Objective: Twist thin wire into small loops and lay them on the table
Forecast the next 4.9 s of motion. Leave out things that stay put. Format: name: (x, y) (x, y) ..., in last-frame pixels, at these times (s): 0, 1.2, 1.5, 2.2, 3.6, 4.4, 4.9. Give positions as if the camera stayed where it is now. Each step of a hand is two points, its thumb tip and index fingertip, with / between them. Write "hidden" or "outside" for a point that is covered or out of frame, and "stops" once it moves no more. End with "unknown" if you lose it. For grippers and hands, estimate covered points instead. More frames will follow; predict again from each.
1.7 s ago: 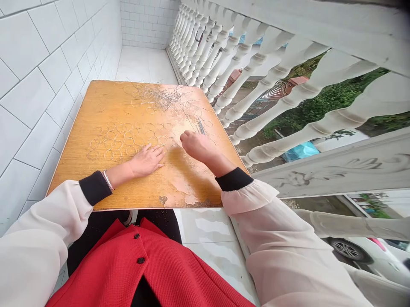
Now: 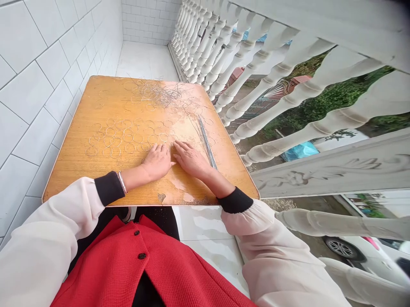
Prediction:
thin silver wire piece: hidden (157, 100) (173, 62) (125, 171) (122, 187) (136, 196) (131, 189)
left hand: (174, 163)/(168, 149) (102, 184)/(106, 174) (102, 183)/(106, 173) (123, 173)/(127, 173) (116, 190)/(118, 191) (130, 211)/(137, 201) (127, 194)/(126, 197)
right hand: (174, 155)/(171, 144) (157, 103)/(154, 105) (177, 55)/(174, 57) (129, 168)/(127, 171) (129, 196)/(129, 189) (135, 194)/(134, 191) (134, 189)/(130, 184)

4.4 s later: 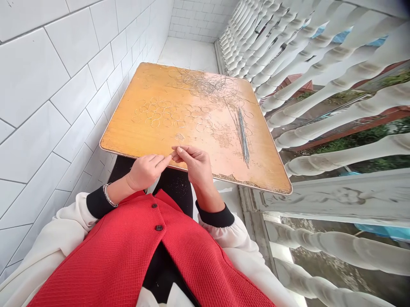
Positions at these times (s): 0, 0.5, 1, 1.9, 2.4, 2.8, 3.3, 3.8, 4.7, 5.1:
thin silver wire piece: (173, 153) (171, 147) (169, 151) (160, 158) (159, 158) (158, 156) (156, 158) (156, 162) (151, 164) (155, 165)
left hand: (166, 164)/(171, 161) (169, 147)/(167, 150) (166, 147)/(165, 150) (162, 147)/(161, 150) (165, 147)/(161, 153) (164, 146)/(164, 150) (161, 145)/(159, 149) (155, 154)/(152, 158) (148, 142)/(153, 149) (154, 149)/(157, 157)
right hand: (176, 148)/(173, 150) (173, 147)/(167, 147) (172, 149)/(165, 150) (161, 161)/(157, 167) (157, 161)/(153, 168) (155, 160)/(152, 167) (155, 166)/(150, 166) (169, 166)/(164, 169) (161, 172)/(154, 175) (158, 171)/(154, 168)

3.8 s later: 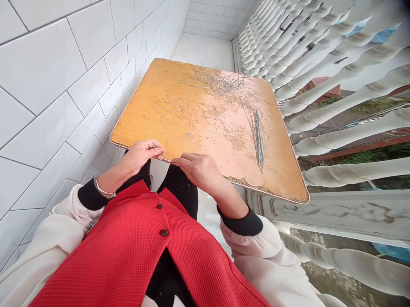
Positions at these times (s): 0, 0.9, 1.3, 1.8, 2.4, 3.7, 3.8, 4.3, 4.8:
thin silver wire piece: (165, 159) (160, 160) (163, 162) (169, 153) (168, 152) (162, 150) stops
left hand: (166, 150)/(162, 154) (159, 138)/(163, 146) (164, 146)/(167, 154) (170, 146)/(172, 155) (171, 148)/(165, 160) (167, 139)/(163, 145) (165, 137)/(161, 142) (162, 138)/(159, 143) (160, 146)/(159, 151)
right hand: (178, 163)/(172, 167) (169, 169)/(161, 171) (166, 168)/(162, 165) (173, 143)/(170, 142) (170, 148)/(168, 147) (171, 157)/(169, 149) (165, 164)/(163, 156) (179, 153)/(168, 155) (177, 151)/(169, 155)

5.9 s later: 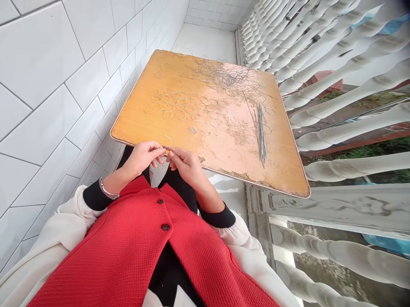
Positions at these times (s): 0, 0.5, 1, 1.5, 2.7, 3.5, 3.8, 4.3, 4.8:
thin silver wire piece: (167, 149) (171, 157) (174, 157) (172, 155) (170, 151) (171, 151) (170, 150) (171, 143) (164, 148)
left hand: (165, 150)/(164, 154) (176, 154)/(171, 160) (180, 155)/(172, 161) (180, 158)/(165, 165) (172, 153)/(169, 159) (177, 155)/(175, 161) (173, 157)/(175, 159) (172, 148)/(169, 154) (166, 140)/(166, 146)
right hand: (167, 151)/(159, 151) (172, 142)/(167, 147) (174, 143)/(170, 144) (179, 147)/(169, 149) (178, 143)/(168, 146) (178, 144)/(169, 148) (176, 145)/(167, 149) (184, 133)/(176, 128) (167, 153)/(166, 159)

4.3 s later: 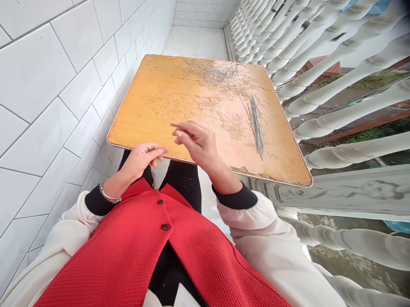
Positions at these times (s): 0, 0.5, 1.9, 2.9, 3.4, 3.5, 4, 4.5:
thin silver wire piece: (165, 145) (159, 150) (163, 147) (158, 146) (153, 132) (155, 134) (161, 147) (161, 143)
left hand: (166, 149)/(165, 156) (160, 142)/(161, 148) (161, 147)/(158, 156) (162, 145)/(159, 150) (155, 139)/(154, 138) (156, 141)/(154, 140) (161, 147)/(161, 150) (160, 144)/(163, 143)
right hand: (176, 134)/(169, 130) (162, 155)/(162, 160) (168, 139)/(167, 147) (155, 156)/(153, 156) (170, 150)/(165, 153) (164, 152)/(160, 153) (167, 153)/(159, 147) (170, 147)/(159, 145)

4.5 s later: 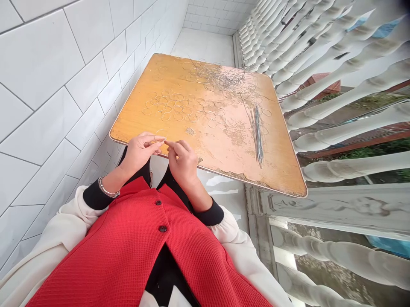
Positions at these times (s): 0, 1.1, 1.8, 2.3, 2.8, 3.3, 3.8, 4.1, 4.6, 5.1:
thin silver wire piece: (165, 142) (166, 145) (164, 146) (162, 147) (165, 147) (171, 146) (175, 141) (167, 144) stops
left hand: (164, 143)/(166, 142) (167, 142)/(164, 147) (167, 137)/(161, 147) (166, 141)/(160, 149) (167, 145)/(164, 151) (170, 152)/(168, 152) (169, 150)/(165, 154) (166, 144)/(159, 153) (163, 141)/(157, 137) (162, 140)/(157, 140)
right hand: (172, 147)/(162, 144) (169, 143)/(168, 151) (167, 149)/(164, 153) (165, 150)/(164, 157) (166, 147)/(166, 156) (173, 139)/(174, 148) (173, 140)/(173, 149) (171, 141)/(170, 149) stops

